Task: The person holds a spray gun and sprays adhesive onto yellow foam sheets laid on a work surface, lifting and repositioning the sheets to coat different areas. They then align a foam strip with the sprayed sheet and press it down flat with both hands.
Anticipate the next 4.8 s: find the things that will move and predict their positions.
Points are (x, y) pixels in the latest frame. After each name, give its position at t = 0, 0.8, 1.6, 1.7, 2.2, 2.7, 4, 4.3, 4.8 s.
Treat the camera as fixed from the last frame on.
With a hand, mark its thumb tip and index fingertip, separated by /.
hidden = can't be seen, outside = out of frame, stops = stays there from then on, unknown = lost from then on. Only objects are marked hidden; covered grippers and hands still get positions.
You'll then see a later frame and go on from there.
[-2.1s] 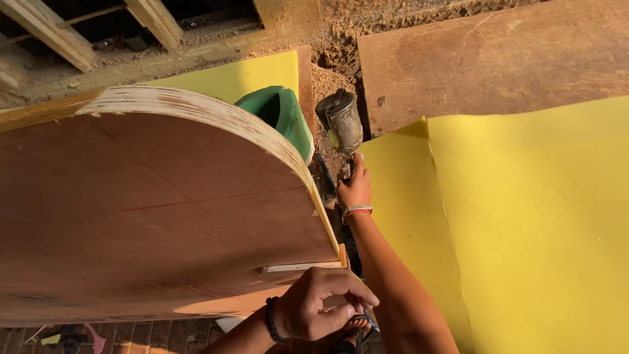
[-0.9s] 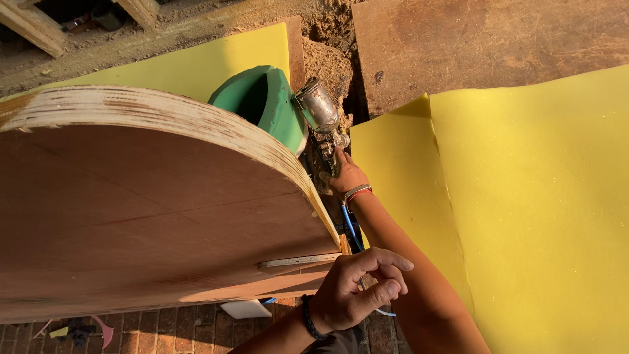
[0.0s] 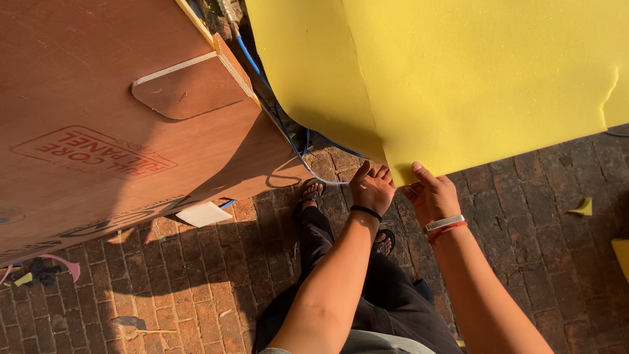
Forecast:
large yellow foam sheet: (457, 74) (464, 74) (454, 86) (452, 87) (454, 88) (453, 91) (480, 48) (502, 26) (476, 10)
left hand: (368, 154)/(382, 144) (379, 184)/(369, 176) (380, 181)/(367, 173) (379, 182)/(366, 173) (380, 181)/(371, 175) (380, 182)/(371, 177) (376, 180)/(370, 174) (375, 186)/(379, 189) (273, 24)/(262, 28)
right hand: (418, 166)/(416, 164) (420, 162)/(420, 158) (416, 160)/(413, 157) (416, 160)/(413, 157) (414, 161)/(411, 157) (413, 163)/(411, 159) (397, 164)/(398, 165) (406, 166)/(395, 183) (352, 30)/outside

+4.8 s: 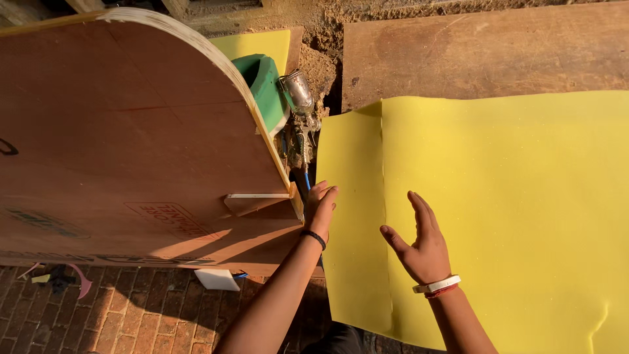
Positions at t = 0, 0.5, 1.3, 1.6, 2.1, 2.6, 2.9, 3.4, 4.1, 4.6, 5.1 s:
metal spray gun: (302, 113) (302, 126) (333, 125) (397, 209) outside outside outside (606, 323) (619, 333) (594, 335) (621, 339)
large yellow foam sheet: (491, 221) (491, 221) (491, 221) (491, 221) (491, 221) (563, 237) (532, 225) (525, 226) (527, 228) (518, 232) (517, 226)
left hand: (335, 186)/(326, 180) (313, 154)/(302, 156) (330, 195)/(322, 185) (378, 318)/(369, 295) outside (536, 337)/(560, 318) (506, 319)/(515, 314) (502, 316)/(519, 309) (503, 315)/(513, 303) (497, 317)/(506, 306) (490, 320)/(502, 308)
right hand: (385, 227)/(412, 195) (384, 215)/(385, 206) (385, 245)/(382, 235) (390, 341)/(407, 292) outside outside outside outside outside outside outside

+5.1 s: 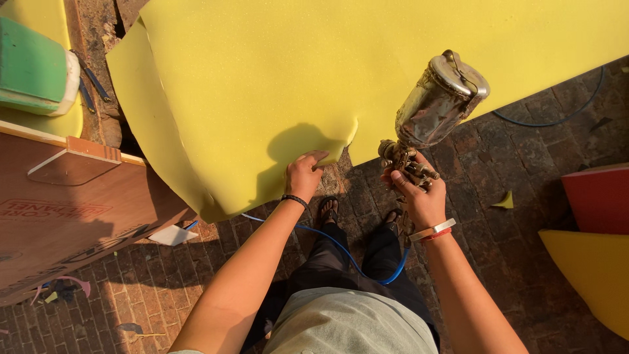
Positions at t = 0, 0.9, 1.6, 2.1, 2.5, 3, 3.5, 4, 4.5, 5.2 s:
metal spray gun: (423, 133) (478, 119) (413, 73) (405, 70) (419, 71) (380, 58) (155, 60) (66, 49) (75, 57) (80, 56)
large yellow foam sheet: (339, 69) (354, 60) (357, 69) (355, 68) (355, 57) (328, 45) stops
left hand: (320, 167)/(325, 152) (397, 138)/(390, 124) (393, 141)/(384, 123) (389, 139)/(380, 122) (379, 139)/(375, 125) (349, 182)/(342, 163) (210, 138)/(202, 133) (108, 81)/(110, 84) (114, 89)/(102, 96) (115, 89)/(115, 94)
right hand: (397, 171)/(404, 148) (452, 171)/(455, 146) (415, 126)/(415, 105) (409, 124)/(410, 104) (419, 127)/(421, 106) (375, 112)/(375, 91) (161, 132)/(170, 79) (156, 131)/(160, 124) (168, 114)/(174, 108) (208, 104)/(215, 98)

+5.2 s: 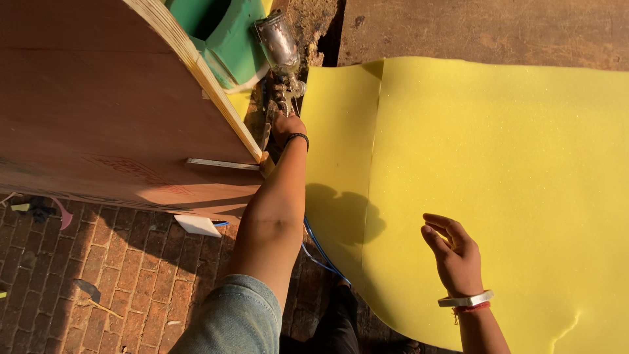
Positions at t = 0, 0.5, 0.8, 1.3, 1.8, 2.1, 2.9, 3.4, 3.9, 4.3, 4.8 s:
metal spray gun: (285, 67) (285, 67) (282, 90) stops
large yellow foam sheet: (491, 202) (491, 202) (491, 202) (491, 202) (503, 219) (493, 224) (482, 229) (482, 230) (483, 229) (494, 217) (507, 217)
left hand: (290, 110)/(281, 110) (303, 110)/(275, 94) (431, 251)/(434, 249) (503, 327)/(496, 326) (486, 313)/(473, 306) (486, 316)/(473, 308) (487, 318)/(473, 311) (489, 318)/(476, 312) stops
right hand: (427, 227)/(427, 217) (434, 233)/(435, 223) (527, 324)/(527, 319) (544, 337)/(537, 340) (565, 341)/(565, 343) (534, 333)/(535, 335) (530, 331)/(530, 334) (527, 330)/(529, 331) (526, 330)/(527, 329) (518, 323)/(519, 322) (534, 325)/(524, 318)

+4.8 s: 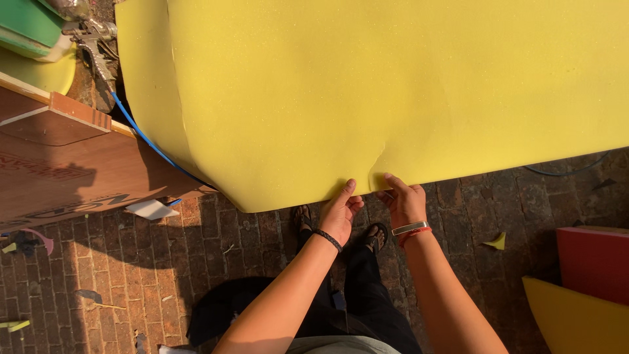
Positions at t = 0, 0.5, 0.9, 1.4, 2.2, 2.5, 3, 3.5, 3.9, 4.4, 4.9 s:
large yellow foam sheet: (383, 88) (389, 82) (397, 75) (391, 39) (356, 64) (327, 59) (326, 54) outside (453, 22) (555, 5) (583, 23)
left hand: (352, 182)/(352, 183) (392, 162)/(364, 129) (379, 152)/(367, 124) (263, 186)/(269, 185) (200, 177)/(234, 192) (174, 180)/(199, 161) (151, 136)/(149, 126) (258, 127)/(241, 106) (359, 163)/(353, 111) (353, 35)/(321, 41) outside
right hand: (389, 172)/(386, 170) (394, 158)/(385, 155) (395, 157)/(380, 148) (336, 192)/(331, 200) (236, 139)/(242, 136) (224, 133)/(233, 130) (243, 128)/(246, 124) (289, 50)/(283, 36) (493, 63)/(495, 56) outside outside

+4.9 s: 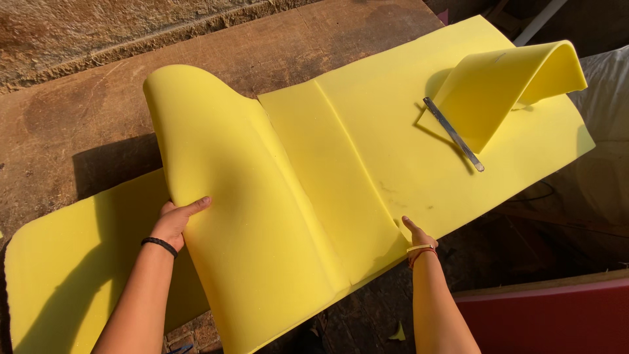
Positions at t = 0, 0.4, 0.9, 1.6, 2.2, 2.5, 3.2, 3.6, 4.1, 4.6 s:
large yellow foam sheet: (354, 177) (295, 151) (257, 223) (241, 214) stops
yellow foam strip: (501, 88) (501, 88) (501, 88) (501, 88) (377, 111) (381, 137) (407, 136) (412, 128) (416, 124) (411, 128)
steel ruler: (453, 134) (453, 134) (453, 134) (453, 134) (310, 170) (285, 170) (279, 169) stops
left hand: (208, 199)/(202, 194) (86, 184)/(72, 159) outside (277, 233)/(264, 216) (298, 217)/(281, 203) (278, 209)/(255, 199) (403, 164)/(381, 157) (407, 158)/(388, 153) (409, 158)/(390, 152) (409, 160)/(388, 158)
right hand: (407, 216)/(424, 238) (405, 196)/(421, 202) (289, 293)/(309, 298) (396, 210)/(406, 204) (385, 103)/(398, 70) (447, 116)/(450, 89) (438, 139)/(439, 119) (433, 136)/(434, 114) stops

